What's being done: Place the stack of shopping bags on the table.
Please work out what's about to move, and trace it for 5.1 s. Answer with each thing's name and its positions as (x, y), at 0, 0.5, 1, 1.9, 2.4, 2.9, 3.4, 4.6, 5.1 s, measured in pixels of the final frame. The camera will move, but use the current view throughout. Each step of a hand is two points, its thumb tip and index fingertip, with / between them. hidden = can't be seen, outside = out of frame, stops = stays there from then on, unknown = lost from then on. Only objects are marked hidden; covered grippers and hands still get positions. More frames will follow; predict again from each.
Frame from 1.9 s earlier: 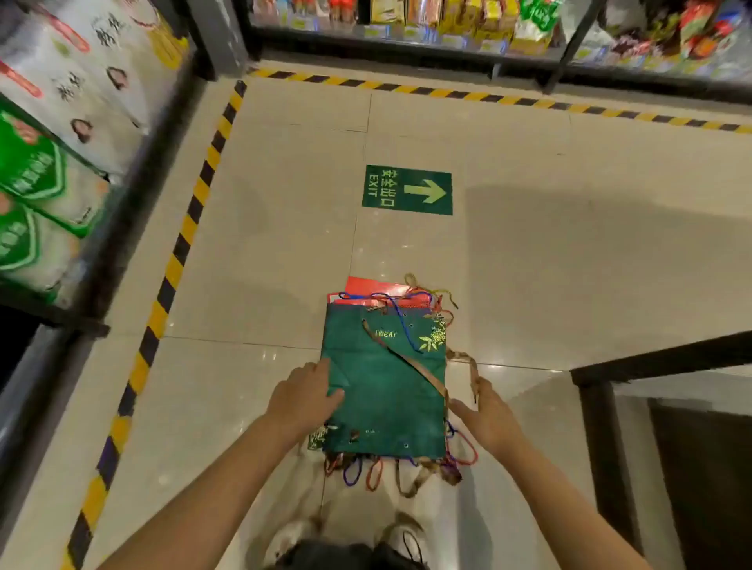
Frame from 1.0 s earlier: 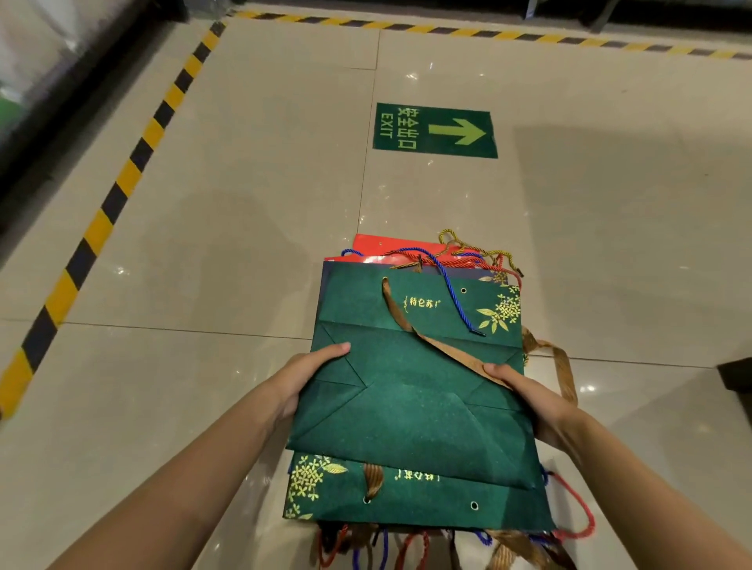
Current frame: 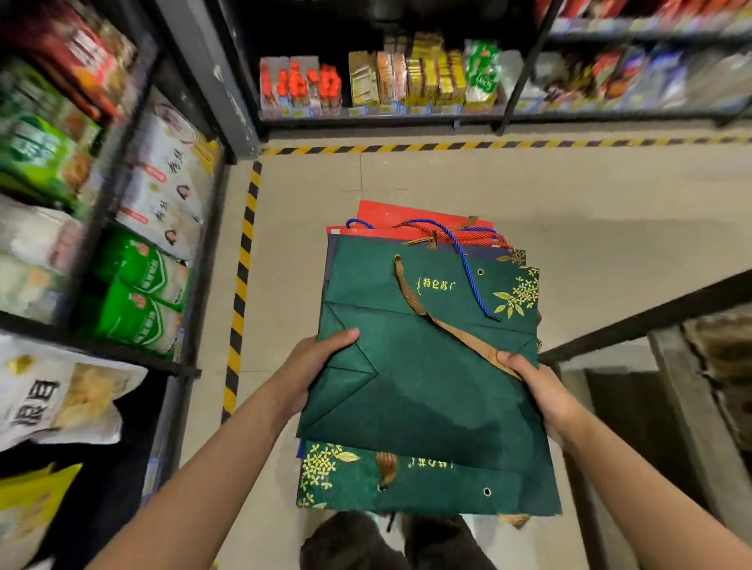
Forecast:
stack of shopping bags: (428, 370) outside hidden hidden hidden hidden hidden hidden hidden
green paper shopping bag: (428, 350) (659, 568) hidden hidden hidden hidden hidden hidden hidden
left hand: (360, 335)/(362, 342) (523, 414)/(502, 401) unknown
right hand: (494, 358)/(487, 356) outside unknown

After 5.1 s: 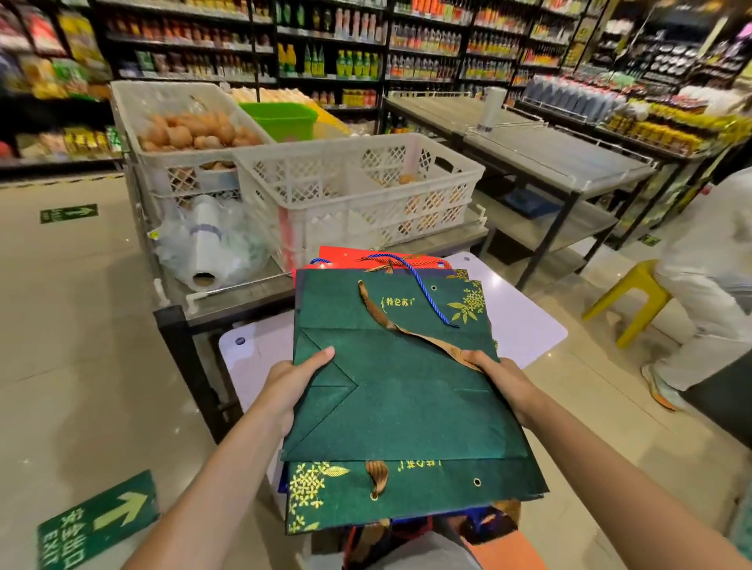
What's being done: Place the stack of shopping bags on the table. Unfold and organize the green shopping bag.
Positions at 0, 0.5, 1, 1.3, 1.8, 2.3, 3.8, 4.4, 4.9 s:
stack of shopping bags: (405, 394) (427, 352) (446, 355) (446, 361) (462, 348) (464, 342) (473, 366) stops
green paper shopping bag: (402, 362) (421, 329) (442, 336) (440, 342) (454, 328) (456, 324) (456, 366) (462, 356) (460, 320)
left hand: (337, 347)/(336, 360) (381, 331)/(375, 343) (407, 341)/(402, 349) (407, 343)/(405, 353) (425, 335)/(422, 344) (425, 326)/(420, 342) (398, 323)/(402, 321) (420, 310)/(400, 284) (423, 342)/(410, 342)
right hand: (460, 352)/(460, 369) (455, 311)/(455, 321) (471, 318)/(470, 327) (468, 322)/(469, 336) (481, 309)/(477, 323) (482, 305)/(479, 319) (471, 299)/(466, 279) (461, 295)/(465, 294) (487, 280)/(489, 285)

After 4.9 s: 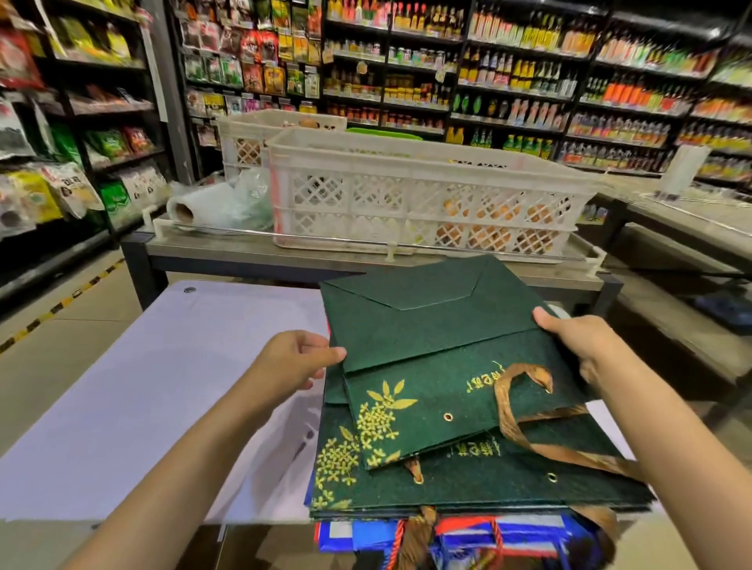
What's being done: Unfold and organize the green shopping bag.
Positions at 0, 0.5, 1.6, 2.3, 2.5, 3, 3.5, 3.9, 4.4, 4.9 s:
green paper shopping bag: (444, 353) (455, 340) (452, 346) (434, 331) (434, 337) (446, 335) (443, 333) (444, 337) stops
left hand: (344, 347)/(333, 345) (354, 330)/(345, 305) (358, 334)/(341, 317) (441, 337)/(444, 351) (420, 334)/(433, 344) (463, 328)/(460, 350) (404, 333)/(394, 301) (397, 410)/(395, 347) (378, 362)/(388, 348) (375, 365)/(383, 353)
right hand: (528, 310)/(535, 325) (545, 341)/(549, 354) (520, 426)/(523, 436) (465, 344)/(464, 361) (496, 362)/(497, 383) (502, 346)/(517, 375) (464, 356)/(466, 373) (425, 352)/(421, 350) (409, 351)/(412, 342) (400, 354)/(408, 349)

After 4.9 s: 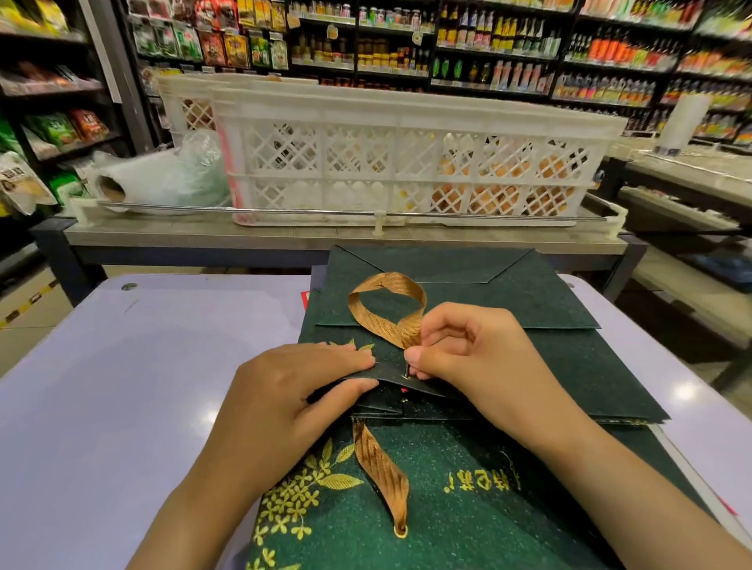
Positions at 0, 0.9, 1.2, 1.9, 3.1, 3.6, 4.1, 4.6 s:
green paper shopping bag: (458, 331) (461, 331) (466, 326) (464, 315) (453, 314) (452, 310) (456, 321) (485, 315)
left hand: (369, 378)/(379, 358) (385, 390)/(412, 362) (405, 372)/(430, 339) (393, 342)/(423, 330) (390, 344)/(419, 326) (397, 340)/(419, 320) (397, 356)/(411, 343) (396, 287)/(408, 274)
right hand: (403, 357)/(415, 350) (429, 368)/(425, 382) (447, 345)/(433, 352) (428, 362)/(442, 386) (435, 373)/(417, 371) (448, 298)/(434, 325) (427, 280)/(433, 307) (367, 484)/(395, 459)

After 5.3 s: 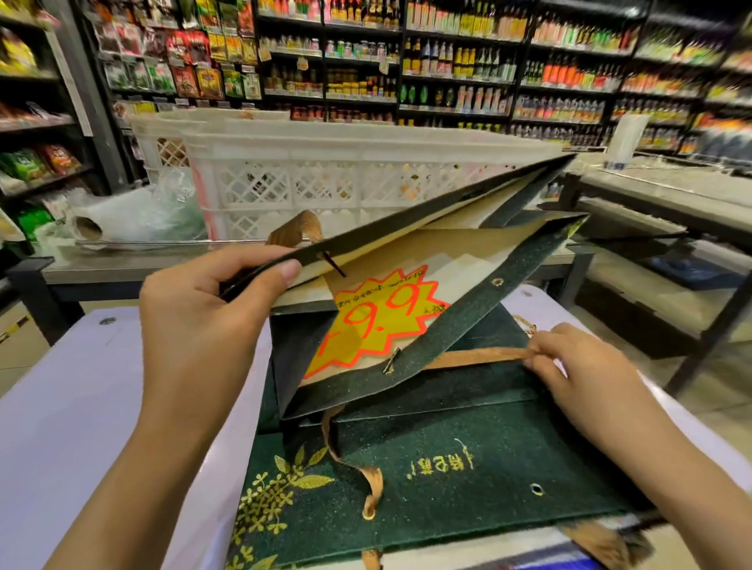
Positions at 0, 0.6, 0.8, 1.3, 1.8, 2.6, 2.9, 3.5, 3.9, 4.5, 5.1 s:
green paper shopping bag: (411, 294) (417, 338) (405, 335) (408, 336) (412, 319) (354, 248) (398, 343) (401, 357) (415, 362) (411, 367) (397, 361)
left hand: (297, 260)/(299, 246) (425, 381)/(420, 340) (477, 383)/(459, 379) (526, 319)/(498, 293) (496, 285)/(477, 279) (238, 259)/(240, 268) (318, 397)/(330, 402) (260, 392)/(251, 375) (499, 313)/(475, 330) (344, 254)/(373, 263) (326, 438)/(326, 373)
right hand: (525, 361)/(528, 371) (485, 339)/(499, 356) (469, 357)/(493, 371) (544, 396)/(536, 409) (539, 389)/(531, 406) (468, 326)/(481, 294) (515, 363)/(501, 337) (547, 343)/(531, 345) (442, 307)/(428, 310) (436, 340)/(425, 379) (369, 378)/(359, 381)

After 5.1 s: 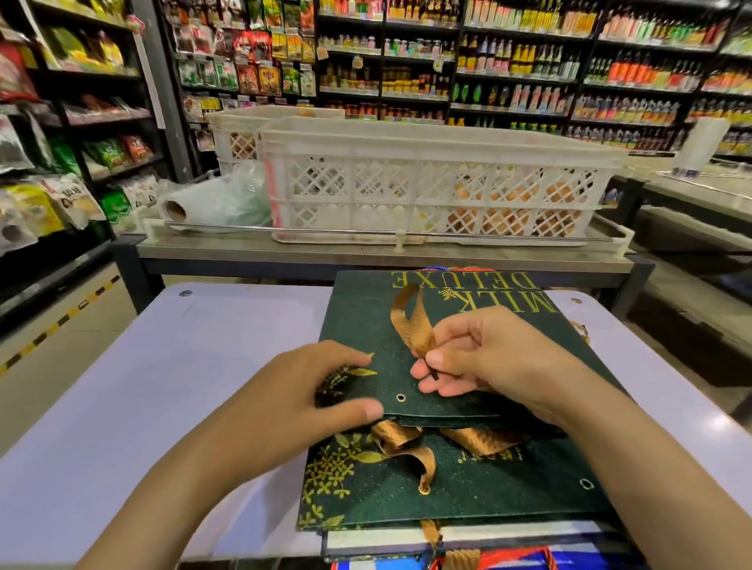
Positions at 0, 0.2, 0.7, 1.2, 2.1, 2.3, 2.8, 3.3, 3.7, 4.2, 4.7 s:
green paper shopping bag: (452, 347) (455, 341) (467, 334) (460, 334) (468, 332) (471, 330) (481, 315) (484, 316) (480, 317) (472, 319) (470, 322)
left hand: (391, 404)/(386, 351) (391, 417)/(395, 359) (411, 364)/(389, 366) (408, 369)/(390, 368) (420, 384)/(411, 367) (429, 383)/(425, 370) (425, 321)/(422, 348) (427, 327)/(435, 353) (418, 332)/(427, 349) (412, 347)/(419, 347) (419, 351)/(421, 354)
right hand: (423, 361)/(414, 362) (415, 359)/(412, 363) (428, 355)/(441, 364) (428, 361)/(439, 370) (446, 366)/(449, 388) (451, 363)/(450, 384) (453, 345)/(444, 345) (427, 338)/(421, 366) (421, 367)/(428, 390) (488, 278)/(474, 319) (421, 322)/(439, 351)

